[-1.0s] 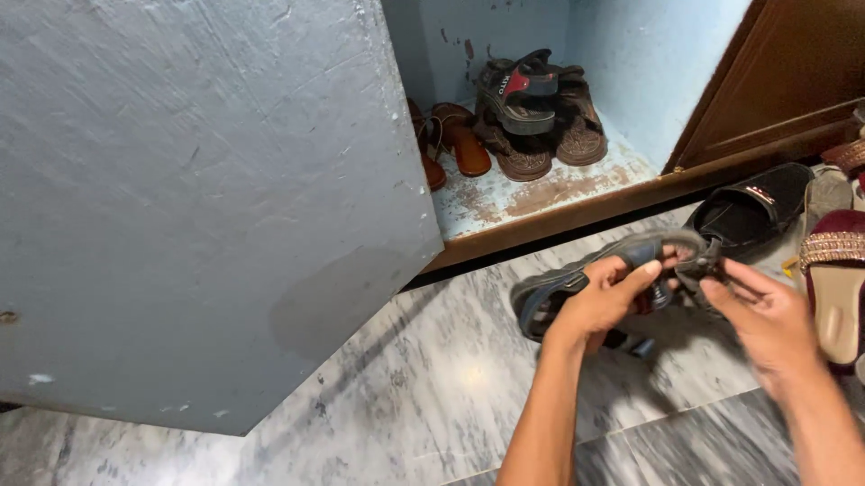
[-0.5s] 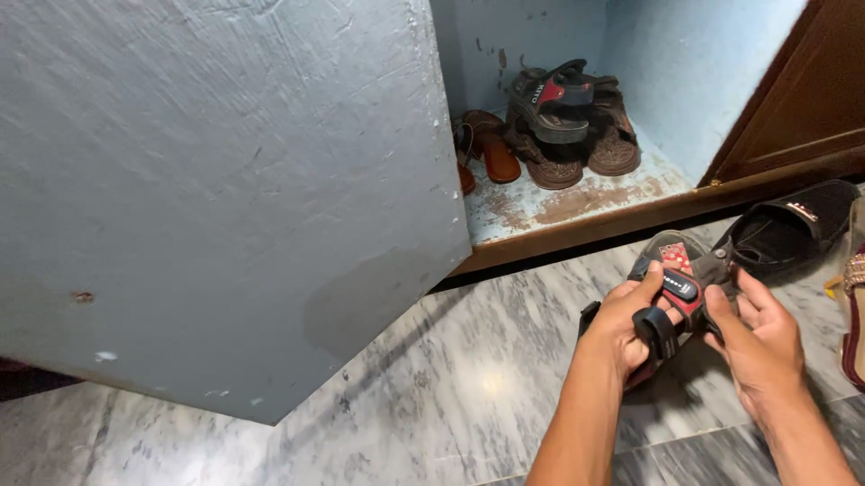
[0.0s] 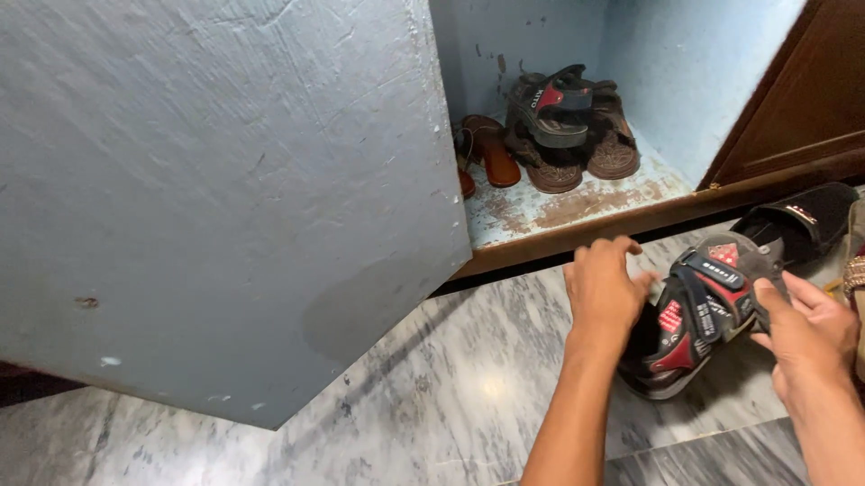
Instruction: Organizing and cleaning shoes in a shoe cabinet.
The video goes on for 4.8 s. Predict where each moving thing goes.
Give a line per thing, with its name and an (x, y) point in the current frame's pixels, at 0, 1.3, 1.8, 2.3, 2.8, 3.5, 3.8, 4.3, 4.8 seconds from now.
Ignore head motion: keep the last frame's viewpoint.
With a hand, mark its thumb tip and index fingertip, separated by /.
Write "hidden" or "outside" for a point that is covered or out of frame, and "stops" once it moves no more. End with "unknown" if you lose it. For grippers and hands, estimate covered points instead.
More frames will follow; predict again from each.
black and red strap sandal with blue side: (696, 313) (670, 272) (681, 203) (691, 196) (662, 220) (665, 220) (664, 215) (679, 217) (674, 221)
grey cleaning cloth: (766, 281) (704, 342) (725, 309) (739, 301) (733, 269) (707, 319) (729, 303) (743, 304) (730, 350)
left hand: (660, 270)/(632, 249) (658, 271)/(631, 267) (672, 225)/(672, 212) (679, 199)/(680, 195) (636, 191)/(683, 198) (636, 201)/(624, 198) (653, 196)/(611, 184) (648, 197)/(608, 190) (647, 211)/(666, 201)
right hand: (759, 284)/(775, 270) (709, 317)/(707, 309) (738, 262)/(730, 245) (751, 246)/(729, 236) (729, 255)/(771, 235) (739, 266)/(733, 261) (709, 282)/(727, 285) (761, 319)/(766, 305) (743, 288)/(722, 278)

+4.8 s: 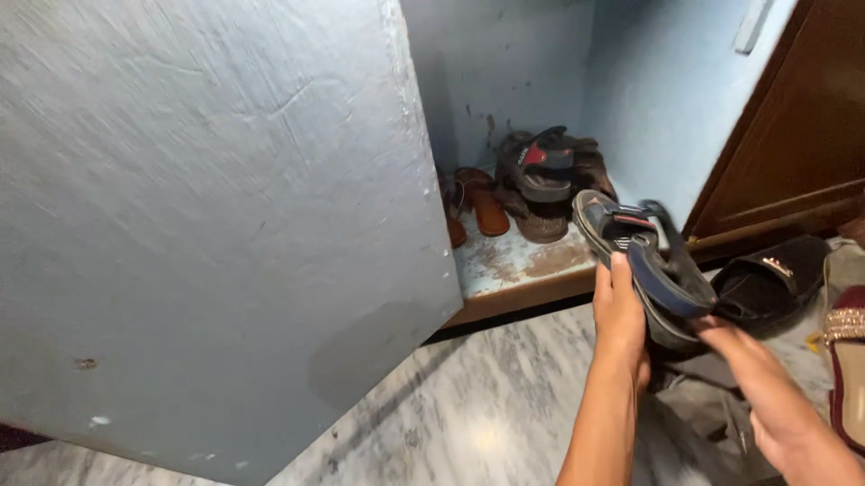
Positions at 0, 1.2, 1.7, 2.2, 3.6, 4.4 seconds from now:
black and red strap sandal with blue side: (643, 267) (604, 160) (577, 134) (579, 158) (584, 172) (609, 180)
grey cleaning cloth: (703, 389) (650, 260) (616, 217) (622, 236) (619, 265) (721, 262)
left hand: (617, 259)/(635, 249) (626, 207)/(610, 178) (595, 169)/(573, 147) (594, 195)/(575, 186) (606, 213)/(593, 203) (718, 268)/(713, 259)
right hand: (710, 330)/(692, 320) (637, 211)/(638, 197) (604, 170)/(603, 168) (598, 190)/(614, 177) (608, 220)/(619, 205) (737, 265)/(728, 241)

